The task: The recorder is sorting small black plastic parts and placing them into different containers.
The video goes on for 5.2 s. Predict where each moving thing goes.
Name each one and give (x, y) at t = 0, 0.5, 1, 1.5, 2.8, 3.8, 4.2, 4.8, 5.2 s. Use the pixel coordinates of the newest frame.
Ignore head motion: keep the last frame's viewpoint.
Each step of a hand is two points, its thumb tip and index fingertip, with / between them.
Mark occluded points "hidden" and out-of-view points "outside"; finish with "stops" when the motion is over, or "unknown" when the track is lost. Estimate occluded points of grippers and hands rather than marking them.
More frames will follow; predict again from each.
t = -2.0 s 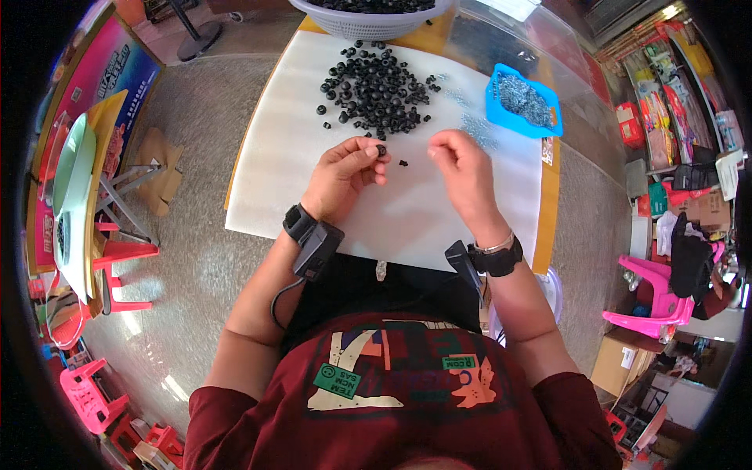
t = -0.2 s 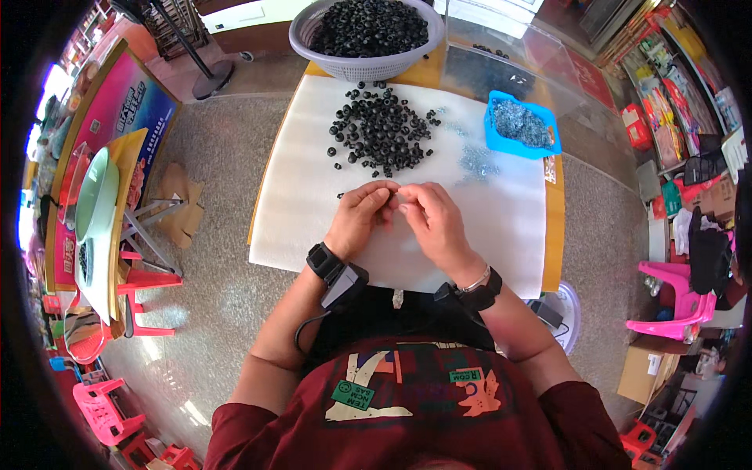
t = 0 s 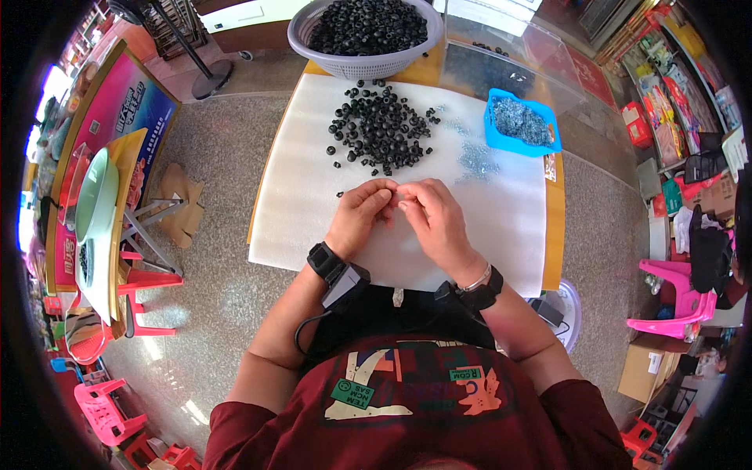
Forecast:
tiny metal spring: hidden hidden hidden hidden hidden (404, 193) (404, 195) (421, 194) (410, 195)
left hand: (386, 192)/(397, 184) (391, 194)/(396, 179) (392, 194)/(402, 186) (385, 184)/(398, 180) (378, 183)/(392, 181) (402, 197)/(407, 195) (403, 197)/(405, 198) (400, 195)/(404, 190) (407, 199)/(411, 197)
right hand: (406, 206)/(405, 194) (464, 90)/(469, 77) (424, 144)/(423, 137) (405, 184)/(402, 175) (463, 180)/(461, 174) (410, 190)/(409, 191) (409, 195)/(416, 198) (426, 193)/(429, 189) (419, 198)/(420, 192)

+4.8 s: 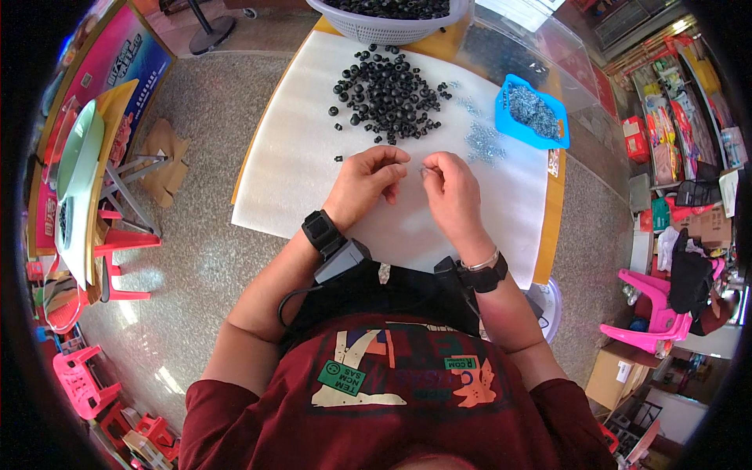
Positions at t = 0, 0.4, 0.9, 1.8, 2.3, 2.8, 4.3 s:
tiny metal spring: (424, 169) (413, 168) (425, 167) (444, 165) (420, 164) (410, 169) hidden
left hand: (402, 167)/(406, 163) (409, 172)/(413, 171) (408, 171)/(412, 177) (405, 166)/(410, 179) (399, 166)/(413, 163) (393, 168)/(403, 151) (394, 178)/(403, 170)
right hand: (429, 168)/(433, 165) (423, 173)/(425, 167) (420, 166)/(423, 168) (439, 168)/(439, 159) (430, 169)/(427, 163) (421, 171)/(419, 166) (415, 176)/(416, 177)

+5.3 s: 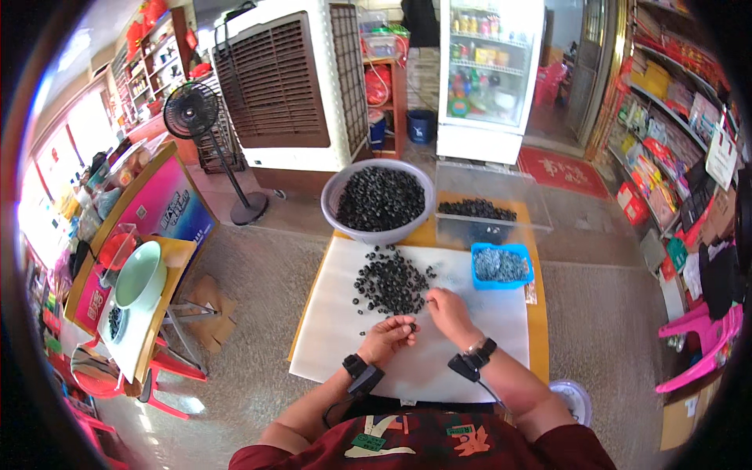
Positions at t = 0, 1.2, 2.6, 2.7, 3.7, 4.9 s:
left hand: (406, 328)/(411, 321) (423, 334)/(429, 330) (418, 326)/(426, 321) (418, 326)/(427, 322) (415, 331)/(422, 326) (392, 327)/(404, 323)
right hand: (432, 303)/(431, 301) (431, 338)/(430, 333) (430, 332)/(431, 326) (430, 331)/(430, 326) (425, 337)/(421, 329) (405, 308)/(405, 302)

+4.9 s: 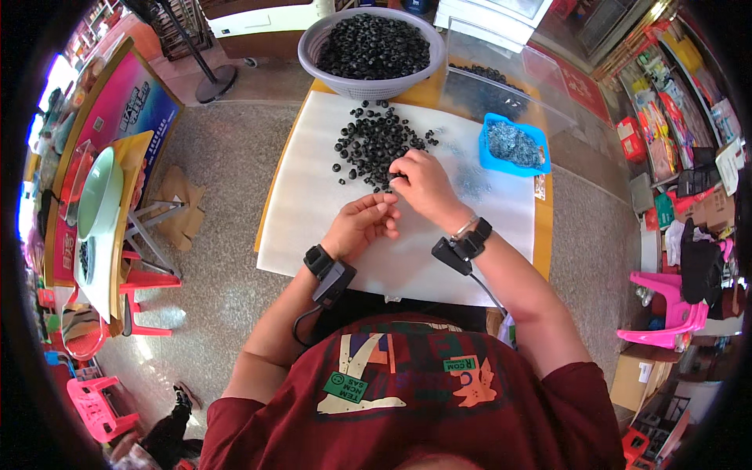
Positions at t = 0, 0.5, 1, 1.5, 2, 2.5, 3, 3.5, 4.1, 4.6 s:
round black plastic cap: (392, 176) (391, 204) stops
left hand: (381, 203)/(395, 199) (381, 202)/(393, 199) (396, 210)/(401, 212) (384, 201)/(392, 200) stops
right hand: (398, 180)/(397, 173) (400, 210)/(396, 203) (408, 218)/(414, 215) (420, 217)/(427, 214) (428, 191)/(428, 189) (402, 206)/(406, 204) (428, 197)/(432, 191) (424, 203)/(416, 199) (412, 206)/(409, 203) (401, 208)/(405, 206)

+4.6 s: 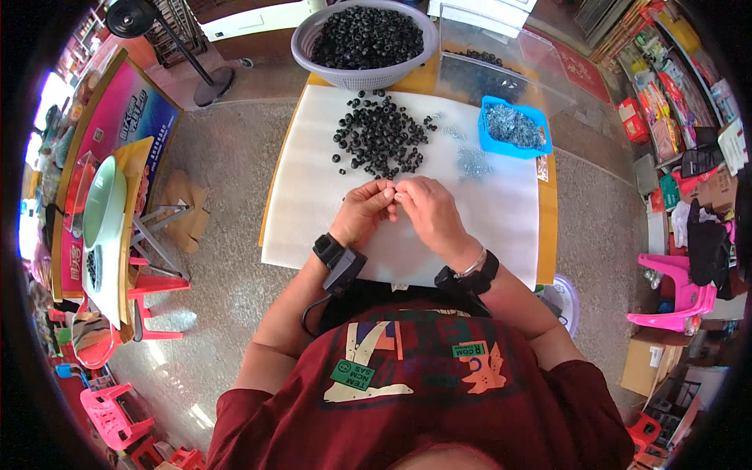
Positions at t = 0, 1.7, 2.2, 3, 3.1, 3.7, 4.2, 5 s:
round black plastic cap: (394, 190) (406, 204) hidden hidden hidden hidden hidden hidden
round black plastic cap: hidden hidden hidden hidden (393, 170) (394, 194) stops
left hand: (388, 189)/(398, 188) (398, 201)/(411, 199) (392, 193)/(405, 190) (387, 188)/(402, 183) (382, 183)/(396, 180) (388, 190)/(398, 188) stops
right hand: (402, 194)/(405, 191) (411, 208)/(409, 199) (486, 64)/(497, 53) (399, 146)/(398, 139) (401, 172)/(399, 166) (466, 201)/(467, 198) (459, 184)/(462, 180) (409, 193)/(406, 195)

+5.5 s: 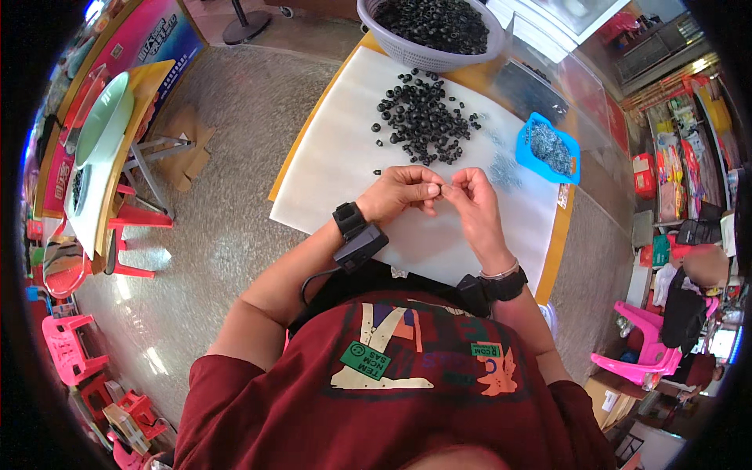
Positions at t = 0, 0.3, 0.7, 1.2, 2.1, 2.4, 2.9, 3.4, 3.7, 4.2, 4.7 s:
round black plastic cap: (441, 189) (440, 219) (437, 235) (426, 169) (429, 182) (431, 183) (434, 184) (434, 181) (446, 173) hidden hidden
small black plastic plunger: (377, 172) (377, 172) (376, 172) (445, 174) (442, 182) hidden hidden hidden hidden hidden hidden
left hand: (435, 186)/(442, 184) (434, 216)/(443, 216) (431, 235)/(443, 235) (416, 165)/(429, 163) (426, 176)/(433, 176) (427, 175)/(433, 175) (428, 177)/(437, 185) (425, 174)/(435, 178) stops
right hand: (451, 181)/(450, 185) (435, 171)/(433, 172) (386, 174)/(383, 165) (452, 177)/(455, 174) (445, 182)/(442, 177) (445, 184)/(443, 180) (439, 190)/(442, 182) (433, 190)/(435, 176) (453, 174)/(455, 167) (506, 112)/(500, 107) (447, 133)/(447, 128)

